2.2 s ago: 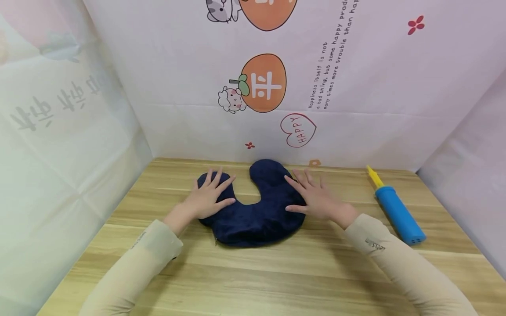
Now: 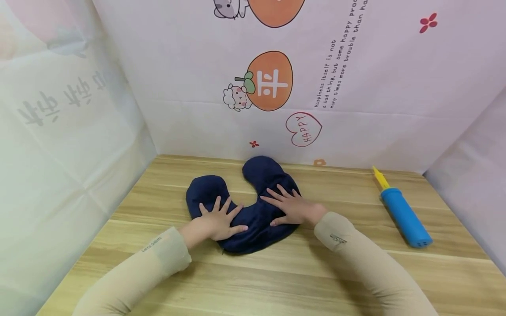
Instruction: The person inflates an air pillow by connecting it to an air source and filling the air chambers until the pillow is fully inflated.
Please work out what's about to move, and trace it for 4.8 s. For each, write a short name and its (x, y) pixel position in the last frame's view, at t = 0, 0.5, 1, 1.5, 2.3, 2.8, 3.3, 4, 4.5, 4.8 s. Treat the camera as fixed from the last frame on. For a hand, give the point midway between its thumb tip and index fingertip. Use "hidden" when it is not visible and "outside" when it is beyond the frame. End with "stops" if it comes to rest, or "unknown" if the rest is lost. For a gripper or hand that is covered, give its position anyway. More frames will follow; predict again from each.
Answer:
navy U-shaped neck pillow: (255, 219) (255, 217) (254, 217) (255, 216) (254, 212) (254, 210) (255, 209) stops
left hand: (249, 216) (249, 219) (250, 221) (253, 220) (261, 230) (265, 227) (269, 223) (264, 229) (269, 229) (271, 227)
right hand: (271, 210) (267, 207) (263, 204) (273, 204) (270, 205) (268, 200) (266, 195) (266, 203) stops

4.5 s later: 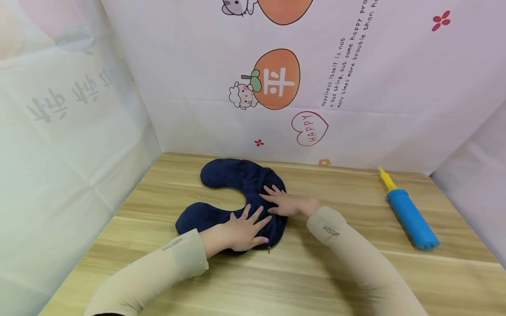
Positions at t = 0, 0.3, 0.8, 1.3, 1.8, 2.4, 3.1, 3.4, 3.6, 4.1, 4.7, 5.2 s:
left hand: (274, 229) (276, 227) (276, 223) (277, 223) (276, 218) (276, 214) (274, 236) (273, 229) (271, 226) (269, 222) stops
right hand: (268, 203) (267, 201) (265, 198) (269, 200) (284, 206) (289, 218) (284, 229) (285, 229) (282, 231) (275, 230) (277, 226) (285, 223)

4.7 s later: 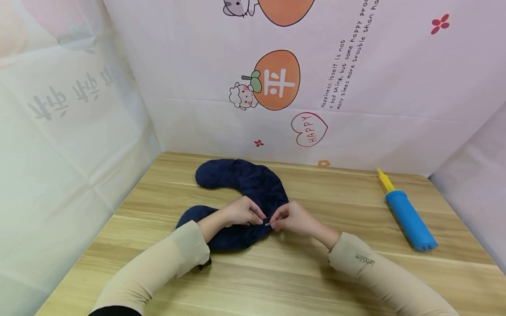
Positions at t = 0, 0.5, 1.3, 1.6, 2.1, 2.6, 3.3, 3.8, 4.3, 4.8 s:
left hand: (268, 222) (266, 224) (272, 217) (281, 217) (278, 219) (274, 217) (269, 220) (266, 221) (261, 225) (255, 232)
right hand: (276, 226) (284, 224) (295, 213) (295, 212) (292, 210) (297, 204) (300, 198) (299, 195) (296, 191) (296, 190)

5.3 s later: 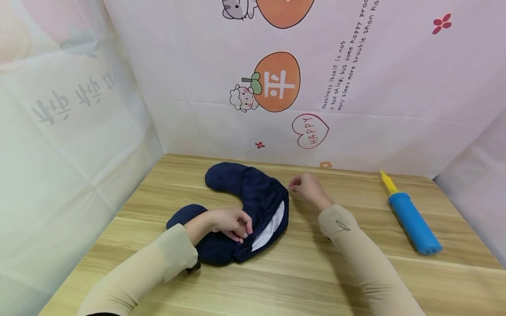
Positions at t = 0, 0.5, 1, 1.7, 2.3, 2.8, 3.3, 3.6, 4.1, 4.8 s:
left hand: (252, 237) (262, 231) (276, 235) (265, 223) (262, 222) (262, 220) (261, 219) (260, 216) (261, 212) (260, 210)
right hand: (295, 188) (297, 190) (296, 190) (295, 189) (290, 186) (291, 187) (292, 188) (291, 186) (278, 206) (271, 214)

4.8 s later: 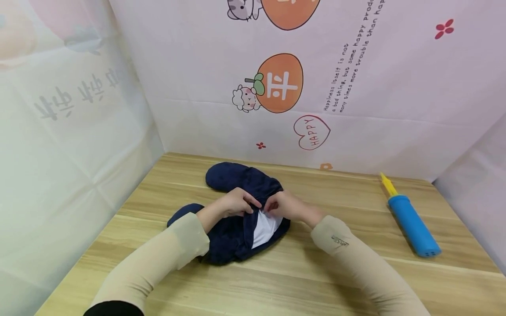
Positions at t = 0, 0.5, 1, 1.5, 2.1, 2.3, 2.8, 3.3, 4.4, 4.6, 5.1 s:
left hand: (261, 210) (265, 209) (270, 207) (270, 205) (269, 208) (268, 209) (270, 206) (271, 202) stops
right hand: (271, 214) (271, 210) (271, 207) (268, 203) (269, 204) (268, 205) (270, 204) (271, 201) (276, 192) (275, 192) (281, 186)

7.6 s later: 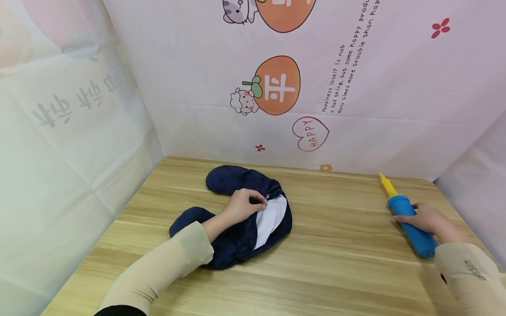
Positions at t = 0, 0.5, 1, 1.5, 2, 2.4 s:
blue hand pump with yellow nozzle: hidden hidden (413, 212) (400, 209) (375, 212) (358, 219)

